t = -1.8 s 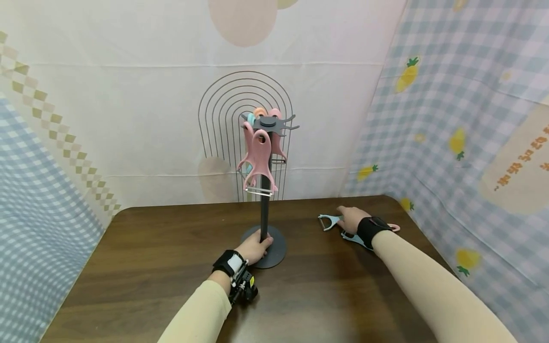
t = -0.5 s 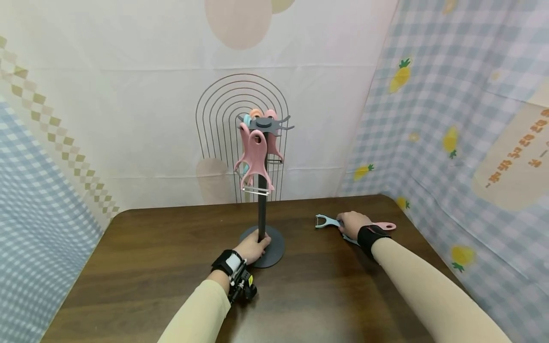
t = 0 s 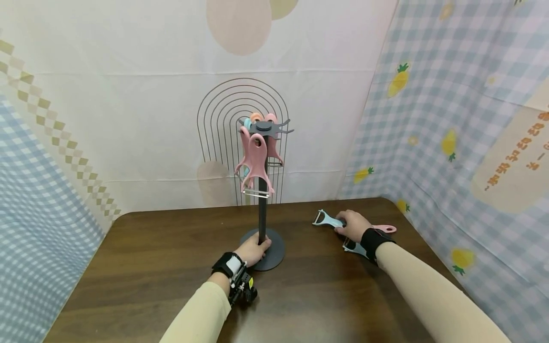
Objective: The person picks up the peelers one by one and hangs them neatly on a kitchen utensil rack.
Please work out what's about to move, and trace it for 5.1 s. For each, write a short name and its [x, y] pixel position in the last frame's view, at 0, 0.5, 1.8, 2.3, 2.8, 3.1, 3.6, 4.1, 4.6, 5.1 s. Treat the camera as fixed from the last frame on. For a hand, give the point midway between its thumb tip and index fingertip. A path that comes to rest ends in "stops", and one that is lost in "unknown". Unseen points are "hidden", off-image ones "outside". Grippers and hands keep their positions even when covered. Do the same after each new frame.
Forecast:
light blue peeler: [329, 220] [331, 221] [335, 213] [327, 198] [307, 153] [298, 132] [294, 132] [286, 145] [283, 149] [283, 149]
right hand: [337, 225] [337, 227] [340, 206] [329, 190] [313, 145] [303, 127] [296, 126] [288, 141] [296, 155] [347, 197]

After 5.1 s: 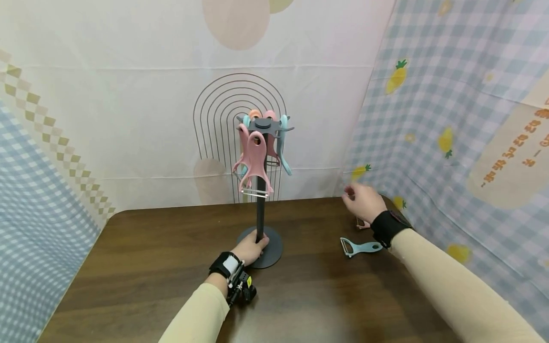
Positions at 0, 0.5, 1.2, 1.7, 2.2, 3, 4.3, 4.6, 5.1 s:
pink peeler: [364, 225] [368, 224] [369, 222] [369, 222] [368, 221] [366, 220] [351, 216] [339, 213] [335, 221]
right hand: [345, 195] [375, 220] [378, 226] [379, 226] [376, 225] [375, 225] [359, 219] [347, 215] [339, 210]

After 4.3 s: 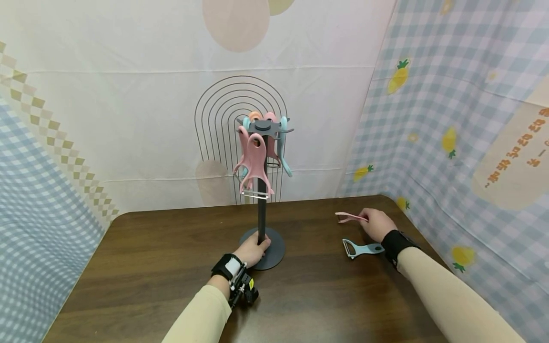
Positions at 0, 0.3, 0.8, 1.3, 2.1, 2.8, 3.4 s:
pink peeler: [353, 217] [341, 214] [337, 222] [335, 215] [305, 168] [291, 160] [294, 159]
right hand: [361, 220] [349, 216] [341, 211] [339, 203] [312, 148] [295, 142] [297, 144]

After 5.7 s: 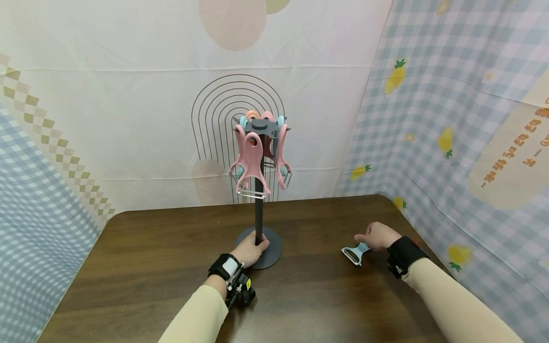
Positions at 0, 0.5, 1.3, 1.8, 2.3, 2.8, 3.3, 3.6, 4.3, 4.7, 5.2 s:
light blue peeler: [360, 250] [358, 252] [357, 249] [356, 248] [356, 248] [354, 245] [346, 239] [339, 233] [312, 203] [298, 173] [289, 157]
right hand: [364, 240] [362, 246] [359, 247] [359, 249] [359, 247] [355, 243] [346, 236] [340, 229] [315, 201] [302, 174] [294, 155]

